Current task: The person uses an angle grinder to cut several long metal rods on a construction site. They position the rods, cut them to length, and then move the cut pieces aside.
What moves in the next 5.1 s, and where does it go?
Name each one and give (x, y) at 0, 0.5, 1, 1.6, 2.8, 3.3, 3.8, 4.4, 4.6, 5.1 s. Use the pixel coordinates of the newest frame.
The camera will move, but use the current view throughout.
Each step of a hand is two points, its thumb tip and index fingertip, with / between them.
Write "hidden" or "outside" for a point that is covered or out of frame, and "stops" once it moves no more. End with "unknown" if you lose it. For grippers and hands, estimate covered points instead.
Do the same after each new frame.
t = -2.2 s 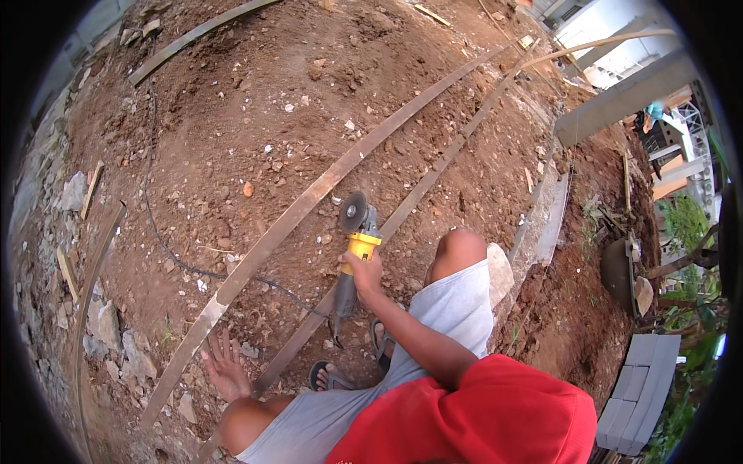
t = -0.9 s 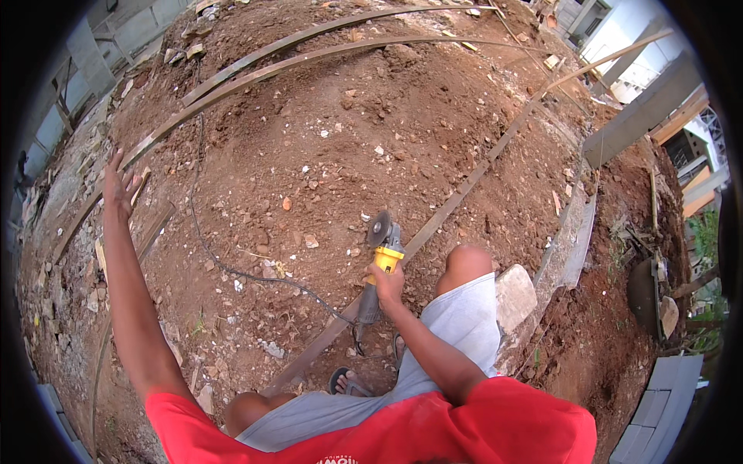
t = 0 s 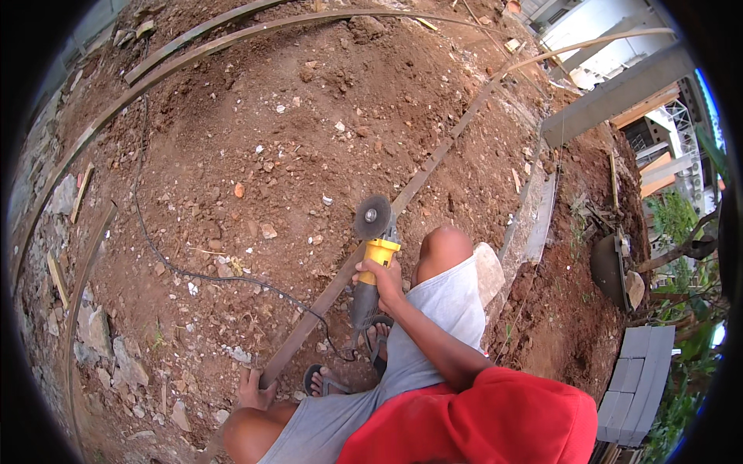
yellow and grey angle grinder: (375, 258) (393, 262) (398, 257) (433, 237) (406, 250) (404, 255) (402, 246) (406, 234) (406, 232) (401, 242)
long rusty grey-green metal rod: (313, 316) (322, 326) (315, 315) (281, 373) (257, 256) (254, 260) (216, 284) (209, 286) (211, 281) (224, 271)
left hand: (275, 384)/(261, 373) (280, 398)/(267, 384) (263, 402)/(249, 387) (251, 442)/(240, 417) (190, 359)/(177, 335) (186, 357)/(179, 335) (192, 333)/(183, 315) (214, 308)/(191, 306) (219, 308)/(192, 311) (224, 305)/(198, 311)
right hand: (362, 265)/(369, 255) (381, 267)/(386, 256) (386, 265)/(390, 252) (435, 238)/(420, 220) (401, 257)/(393, 243) (397, 260)/(391, 253) (396, 250)/(389, 246) (401, 227)/(390, 235) (402, 225)/(389, 234) (394, 235)/(386, 237)

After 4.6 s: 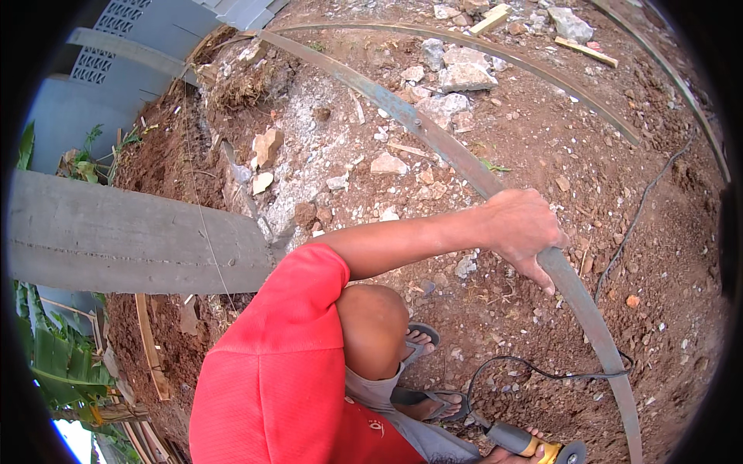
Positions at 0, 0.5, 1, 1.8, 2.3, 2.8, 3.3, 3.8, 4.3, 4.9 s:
yellow and grey angle grinder: (534, 447) (531, 450) (533, 441) (528, 437) (530, 435) (533, 434) stops
long rusty grey-green metal rod: (567, 278) (575, 300) (601, 333) (612, 366) (608, 364) (611, 377) (591, 395) (602, 369) (617, 365) (590, 369)
left hand: (542, 291)/(537, 246) (546, 300)/(535, 251) (537, 282)/(536, 237) (533, 274)/(534, 232) (530, 271)/(534, 230) (524, 272)/(534, 231) (499, 287)/(512, 248) (528, 265)/(520, 230) (549, 256)/(533, 240) (522, 277)/(516, 241)
right hand: (543, 445)/(539, 428) (540, 445)/(540, 435) (535, 438)/(535, 429) (530, 431)/(530, 420) (531, 429)/(530, 419) (536, 429)/(535, 421) (535, 425)/(534, 418) (539, 427)/(540, 421) stops

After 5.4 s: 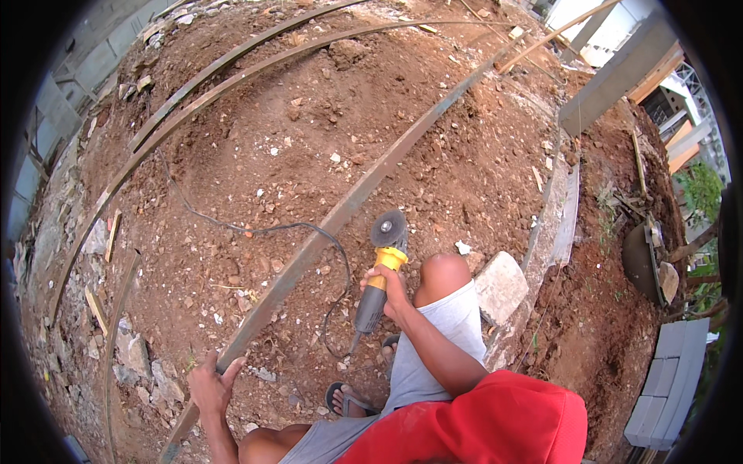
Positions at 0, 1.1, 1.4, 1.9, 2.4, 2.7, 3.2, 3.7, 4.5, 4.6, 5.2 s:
yellow and grey angle grinder: (383, 270) (403, 269) (417, 267) (403, 226) (371, 263) (393, 285) (413, 305) (396, 297) (391, 293) stops
rusty metal rod with white marks: (141, 154) (141, 154) (141, 154) (141, 154) (141, 154) (133, 161) (140, 140) (305, 304) (320, 321) (320, 325) (338, 319)
long rusty grey-green metal rod: (267, 304) (307, 335) (305, 337) (313, 357) (319, 351) stops
left hand: (243, 362)/(217, 361) (274, 396)/(265, 396) (264, 383)/(265, 402) (295, 384)/(282, 392) (211, 315)/(198, 310) (101, 221)/(86, 200) (70, 235)/(64, 219) (261, 385)/(240, 372) (226, 429)/(226, 435) (218, 438)/(218, 440) (206, 462)/(205, 463)
right hand: (374, 271)/(372, 270) (395, 267)/(398, 265) (410, 267)/(408, 262) (419, 221)/(386, 210) (377, 251)/(353, 255) (395, 288)/(374, 287) (404, 311)/(393, 304) (389, 301)/(381, 297) (387, 297)/(379, 301) (385, 297)/(378, 301) (382, 294)/(378, 294)

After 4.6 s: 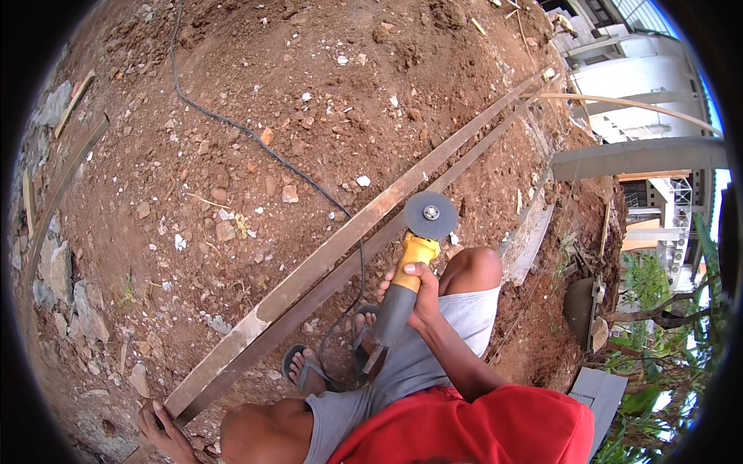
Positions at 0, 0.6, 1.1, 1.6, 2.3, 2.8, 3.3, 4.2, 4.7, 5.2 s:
yellow and grey angle grinder: (412, 263) (414, 262) (415, 243) (470, 201) (438, 204) (402, 221) (403, 225) (444, 242) (483, 254) (484, 264)
rusty metal rod with white marks: (304, 276) (321, 274) (326, 274) (285, 324) (256, 312) (318, 265) (325, 260) (276, 211) (318, 174) (292, 144)
left hand: (157, 406)/(153, 406) (137, 431)/(133, 429) (138, 456)/(151, 457) outside (159, 426)/(159, 416) (197, 381)/(193, 360) (243, 333)/(240, 311) (82, 390)/(88, 392) (352, 194)/(330, 158) (269, 190)/(235, 167)
right hand: (410, 267)/(395, 268) (410, 263)/(399, 261) (409, 244)/(395, 230) (479, 199)/(456, 183) (439, 196)/(426, 191) (395, 215)/(392, 209) (397, 218)/(393, 214) (442, 240)/(424, 222) (483, 264)/(466, 239) (485, 270)/(470, 247)

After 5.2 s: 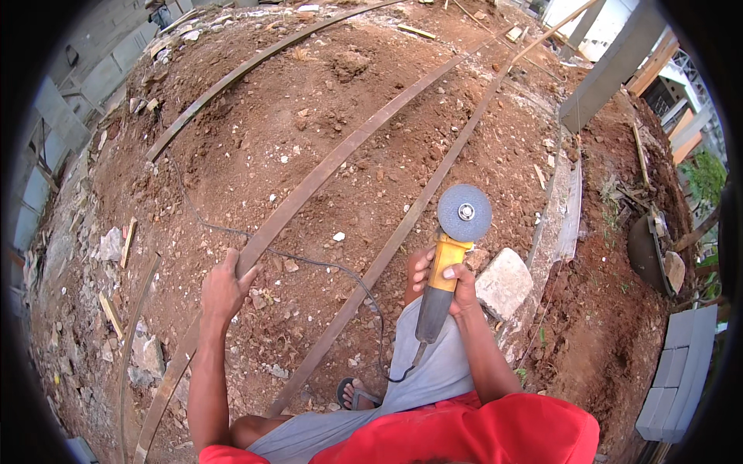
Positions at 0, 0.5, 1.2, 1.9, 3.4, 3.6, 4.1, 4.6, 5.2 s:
yellow and grey angle grinder: (447, 266) (443, 257) (404, 313) (415, 262) (427, 225) (453, 202) (471, 211) (447, 255) (449, 252)
rusty metal rod with white marks: (262, 238) (250, 263) (229, 340) (225, 286) (281, 243) (291, 230) (292, 229) (286, 238) (286, 238)
shorter grey-green metal rod: (250, 63) (250, 63) (250, 63) (250, 63) (250, 63) (250, 63) (250, 63) (244, 60) (279, 88)
left hand: (257, 270)/(236, 263) (147, 438)/(132, 428) (316, 246)/(292, 236) (198, 354)/(179, 342) (304, 261)/(280, 229) (304, 264)/(282, 231) (300, 249)/(278, 230) (178, 159)/(157, 133) (206, 177)/(196, 173)
right hand: (447, 272)/(429, 256) (447, 263)/(430, 249) (428, 253)/(412, 238) (450, 258)/(433, 242) (437, 241)/(420, 231) (453, 215)/(441, 209) (470, 207)/(466, 209) (435, 255)/(436, 258) (438, 263)/(447, 270)

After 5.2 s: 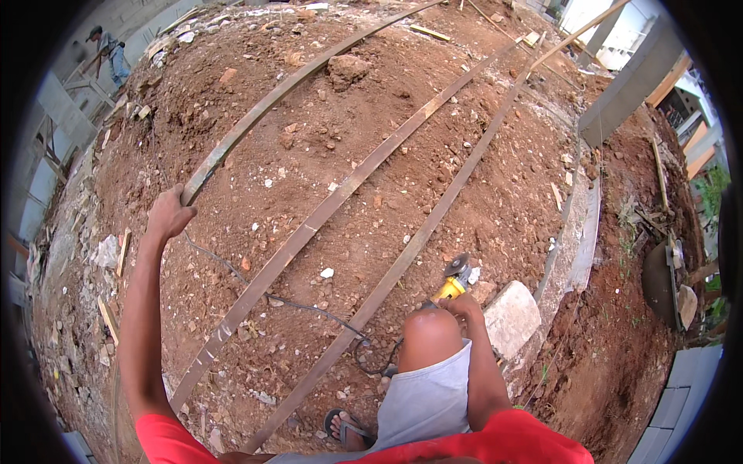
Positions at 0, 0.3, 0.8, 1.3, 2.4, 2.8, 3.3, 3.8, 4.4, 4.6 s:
shorter grey-green metal rod: (273, 96) (307, 132) (352, 188) (406, 165) (411, 160) (426, 160) (437, 158) (425, 134) (437, 109) (434, 116)
left hand: (183, 207)/(173, 202) (248, 271)/(228, 279) (318, 335)/(305, 338) (364, 350)/(341, 344) (344, 344)/(326, 339) (326, 340)/(307, 331) (329, 336)/(306, 322) (357, 253)/(324, 238) (370, 201)/(354, 176) (369, 204)/(356, 175)
right hand: (437, 296)/(448, 302) (443, 226)/(440, 235) (397, 178)/(387, 192) (386, 190)/(378, 199) (377, 192)/(378, 204) (385, 190)/(386, 202) (401, 181)/(399, 193) (397, 186)/(384, 189) (393, 174)/(387, 165) (395, 174)/(393, 165)

